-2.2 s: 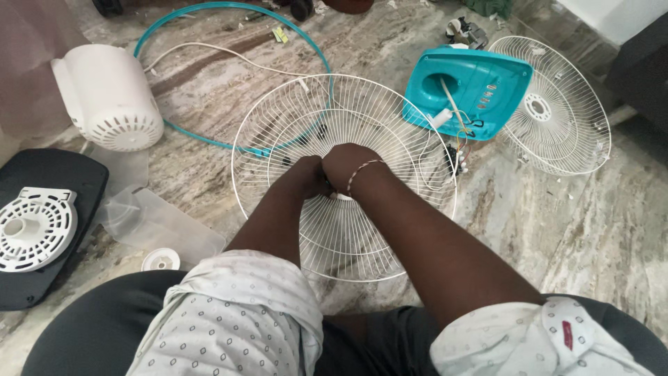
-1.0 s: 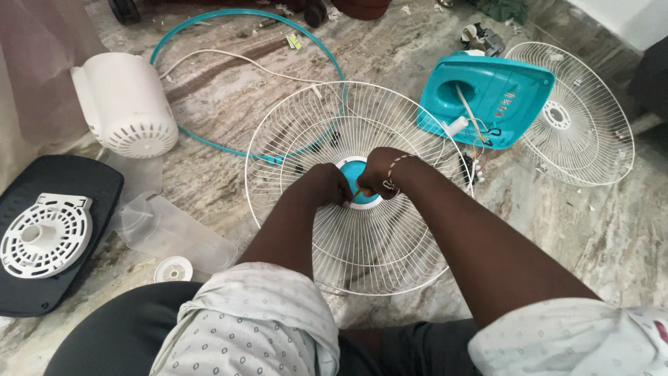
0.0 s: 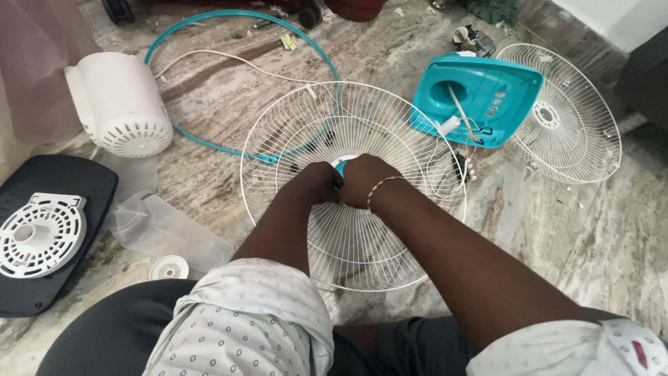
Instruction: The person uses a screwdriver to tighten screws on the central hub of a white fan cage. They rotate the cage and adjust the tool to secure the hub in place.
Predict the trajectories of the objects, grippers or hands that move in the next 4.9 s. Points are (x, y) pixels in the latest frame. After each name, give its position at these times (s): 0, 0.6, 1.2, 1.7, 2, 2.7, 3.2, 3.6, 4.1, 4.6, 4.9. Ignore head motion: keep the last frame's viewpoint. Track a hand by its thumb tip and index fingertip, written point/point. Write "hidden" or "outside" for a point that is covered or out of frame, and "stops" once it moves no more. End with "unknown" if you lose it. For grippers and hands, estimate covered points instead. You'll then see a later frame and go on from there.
right hand: (345, 192)/(355, 186) (362, 192)/(367, 188) (354, 191)/(347, 187) (347, 190)/(361, 180) (345, 177)/(361, 186) (354, 190)/(355, 187) (339, 190)/(341, 189) (369, 204)/(370, 193) (359, 182)/(366, 193) (347, 192)/(353, 193) (347, 195)/(349, 192)

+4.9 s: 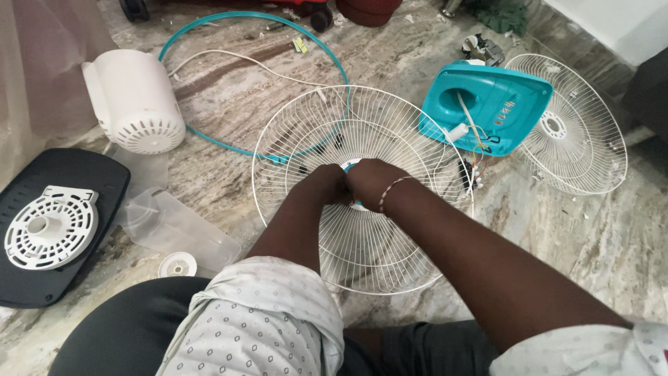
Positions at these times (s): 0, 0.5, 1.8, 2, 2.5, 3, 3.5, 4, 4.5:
small yellow screwdriver: (361, 194) (357, 196) (359, 190) (361, 191) (358, 187) (358, 184) (355, 189) (369, 187) (371, 176)
right hand: (356, 194)/(358, 191) (370, 197)/(348, 202) (363, 192)/(354, 193) (376, 191)/(352, 197) (353, 181)/(369, 184) (351, 173)/(366, 182) (351, 185)/(365, 183) (355, 193)/(360, 187) (359, 189)/(365, 180)

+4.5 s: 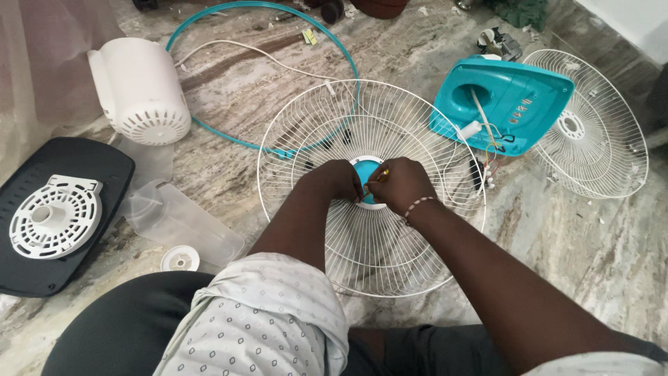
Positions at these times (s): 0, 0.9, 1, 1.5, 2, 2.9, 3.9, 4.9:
small yellow screwdriver: (382, 174) (366, 171) (368, 170) (366, 190) (363, 192) (367, 190) (366, 192) (359, 195)
left hand: (353, 205)/(357, 195) (363, 150)/(358, 152) (366, 147)/(365, 147) (351, 188)/(354, 177) (344, 196)/(345, 194) stops
right hand: (369, 188)/(375, 179) (361, 188)/(363, 175) (361, 191)/(365, 171) (363, 182)/(383, 190) (366, 198)/(360, 189) (368, 191)/(385, 187) (368, 179)/(373, 167) (361, 195)/(364, 192)

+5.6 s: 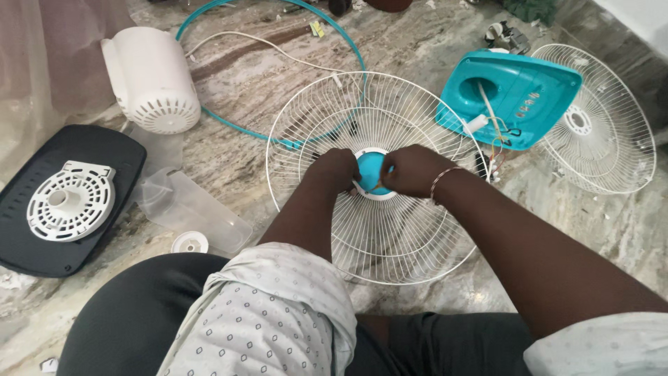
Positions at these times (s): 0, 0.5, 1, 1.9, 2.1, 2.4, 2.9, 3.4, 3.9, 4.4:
small yellow screwdriver: (380, 182) (388, 181) (389, 180) (391, 178) (396, 169) (383, 168) (377, 164) stops
right hand: (384, 182)/(385, 177) (393, 174)/(395, 183) (391, 173)/(396, 183) (394, 169)/(396, 177) (398, 162)/(397, 168) (379, 188)/(380, 186) (368, 189)/(378, 190) (363, 190)/(384, 195) (366, 189)/(373, 189) (375, 187)/(375, 187)

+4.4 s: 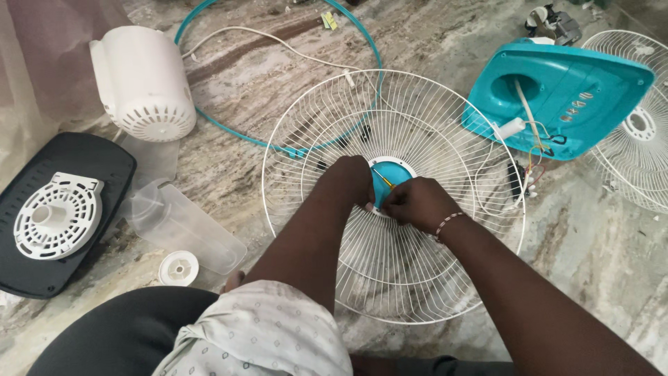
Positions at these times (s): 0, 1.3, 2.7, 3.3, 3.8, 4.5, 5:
small yellow screwdriver: (387, 183) (388, 176) (398, 177) (403, 183) (408, 191) (394, 215) (392, 214)
right hand: (387, 211)/(387, 209) (382, 205)/(386, 207) (373, 212)/(385, 212) (380, 211)/(380, 211) (401, 205)/(411, 185) (397, 220)/(407, 213) (397, 218)/(408, 213)

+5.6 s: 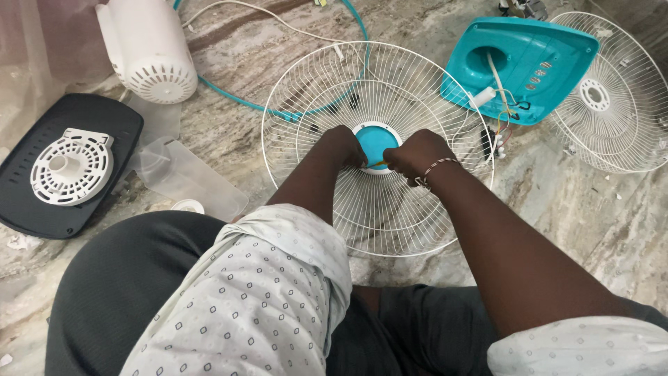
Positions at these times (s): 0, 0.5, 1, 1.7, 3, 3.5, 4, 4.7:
small yellow screwdriver: (383, 163) (383, 162) (374, 162) hidden hidden (365, 158) (374, 154) (370, 155)
right hand: (389, 158)/(398, 171) (387, 158)/(394, 170) (379, 160)/(391, 158) (356, 162)/(360, 162) (372, 160)/(381, 157) (363, 162)/(381, 146) (378, 146)/(384, 155) (372, 156)/(377, 151)

